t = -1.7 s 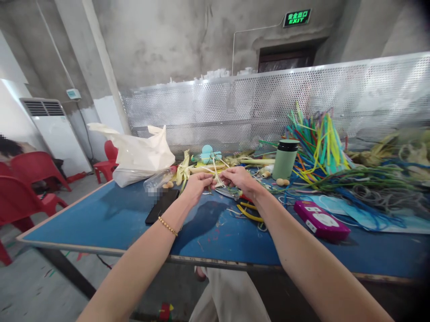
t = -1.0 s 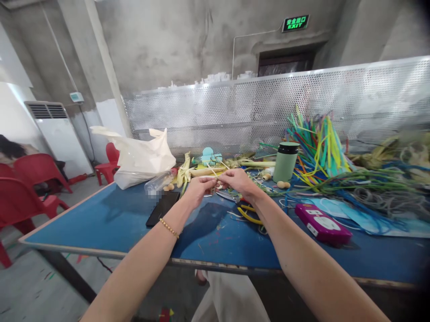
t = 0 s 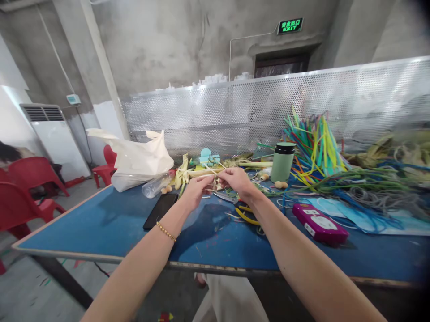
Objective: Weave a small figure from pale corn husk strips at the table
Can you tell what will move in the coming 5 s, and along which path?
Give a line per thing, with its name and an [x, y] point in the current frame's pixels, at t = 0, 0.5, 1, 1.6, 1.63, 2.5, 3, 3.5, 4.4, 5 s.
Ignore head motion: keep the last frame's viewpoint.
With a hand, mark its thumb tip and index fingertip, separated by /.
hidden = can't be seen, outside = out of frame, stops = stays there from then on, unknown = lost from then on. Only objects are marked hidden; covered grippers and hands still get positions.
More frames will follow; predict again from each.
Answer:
pale woven corn husk figure: [218, 182] [215, 182] [213, 183] [213, 183] [213, 183] [217, 184] [216, 184] [215, 183] [213, 183] [209, 183]
left hand: [215, 177]/[217, 179] [217, 181]/[215, 181] [217, 178]/[213, 180] [217, 180]/[212, 183] [217, 181]/[213, 184] [219, 185]/[217, 185] [216, 184]/[215, 184] [217, 182]/[217, 183] stops
right hand: [218, 175]/[220, 180] [215, 179]/[219, 186] [216, 180]/[215, 185] [217, 181]/[217, 188] [217, 181]/[217, 188] [217, 181]/[217, 183] [218, 180]/[217, 184] [218, 179]/[219, 181] [215, 183]/[217, 189] [211, 186]/[211, 190]

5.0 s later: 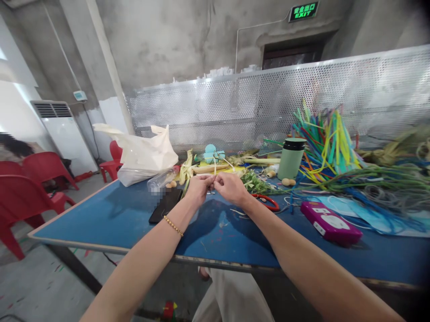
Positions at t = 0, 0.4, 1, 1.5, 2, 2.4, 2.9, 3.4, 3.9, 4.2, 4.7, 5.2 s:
right hand: [216, 182]/[216, 187] [215, 183]/[215, 187] [220, 174]/[221, 182] [220, 178]/[222, 183] [221, 178]/[221, 184] [221, 179]/[220, 182] [222, 175]/[222, 180] [219, 175]/[219, 178] [219, 178]/[220, 177] [218, 177]/[219, 175] [217, 175]/[217, 177] [218, 171]/[222, 176]

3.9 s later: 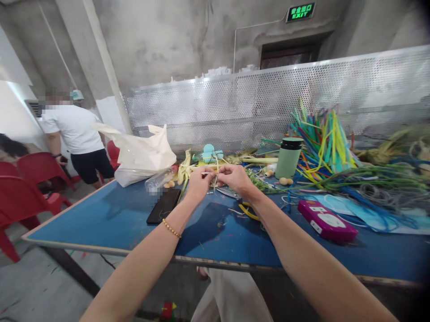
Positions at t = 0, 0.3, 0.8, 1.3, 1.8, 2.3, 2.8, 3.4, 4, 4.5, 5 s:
left hand: [215, 174]/[214, 176] [214, 173]/[213, 175] [220, 174]/[218, 174] [221, 180]/[218, 179] [220, 176]/[219, 179] [219, 176]/[216, 177] [221, 178]/[218, 180] [220, 179]/[218, 180] [216, 176]/[214, 177] [220, 184]/[216, 188] [220, 181]/[218, 188]
right hand: [217, 178]/[218, 177] [216, 176]/[217, 175] [215, 175]/[216, 176] [216, 171]/[220, 176] [216, 172]/[220, 176] [217, 171]/[221, 176] [216, 171]/[221, 176] [216, 172]/[222, 177] [225, 168]/[223, 172] [219, 177]/[212, 176] [218, 177]/[217, 178]

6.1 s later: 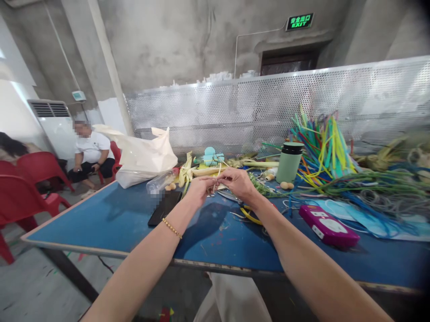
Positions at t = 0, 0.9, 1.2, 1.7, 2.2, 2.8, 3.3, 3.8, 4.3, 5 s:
left hand: [220, 181]/[217, 181] [221, 178]/[218, 178] [220, 180]/[218, 180] [221, 181]/[218, 180] [213, 175]/[208, 175] [213, 174]/[209, 175] [215, 176]/[212, 175] [220, 176]/[216, 177] stops
right hand: [219, 180]/[216, 183] [219, 173]/[218, 182] [222, 170]/[220, 178] [220, 179]/[220, 183] [213, 181]/[210, 180] [216, 181]/[210, 179] [215, 176]/[218, 179] [216, 175]/[221, 178] [217, 177]/[221, 179] [222, 177]/[223, 182]

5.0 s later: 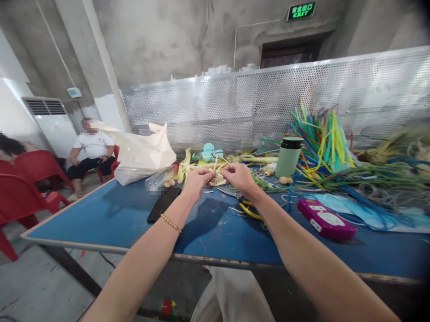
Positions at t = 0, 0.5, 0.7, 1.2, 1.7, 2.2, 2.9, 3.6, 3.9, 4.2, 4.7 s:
left hand: [218, 174]/[216, 175] [215, 174]/[213, 176] [216, 175]/[214, 176] [219, 181]/[218, 183] [220, 183]/[219, 185] [224, 180]/[220, 183] [220, 176]/[216, 178] [222, 180]/[218, 182] [223, 182]/[218, 183] [223, 185]/[219, 186] [223, 188]/[218, 189]
right hand: [222, 173]/[222, 178] [224, 177]/[216, 176] [221, 177]/[215, 176] [218, 175]/[218, 179] [220, 174]/[219, 178] [221, 175]/[218, 177] [221, 167]/[220, 168] [221, 175]/[222, 178] [222, 177]/[223, 180] [223, 181]/[223, 184] [221, 182]/[221, 185]

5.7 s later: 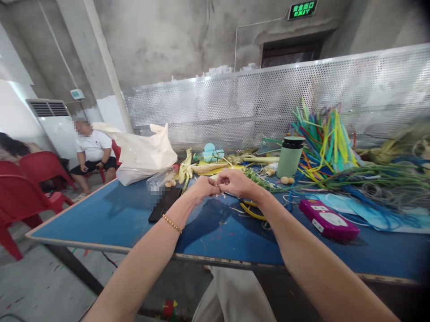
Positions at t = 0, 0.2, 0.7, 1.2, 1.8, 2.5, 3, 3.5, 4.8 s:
left hand: [221, 193]/[218, 193] [222, 194]/[220, 193] [229, 190]/[224, 190] [225, 179]/[221, 184] [222, 176]/[221, 181] [223, 176]/[220, 182] [220, 171]/[216, 173] [220, 171]/[216, 174] [223, 174]/[219, 177]
right hand: [222, 187]/[219, 189] [218, 186]/[217, 187] [215, 182]/[218, 184] [220, 168]/[223, 176] [220, 170]/[221, 175] [219, 173]/[222, 176] [215, 175]/[222, 185] [221, 178]/[223, 183] [225, 169]/[226, 173]

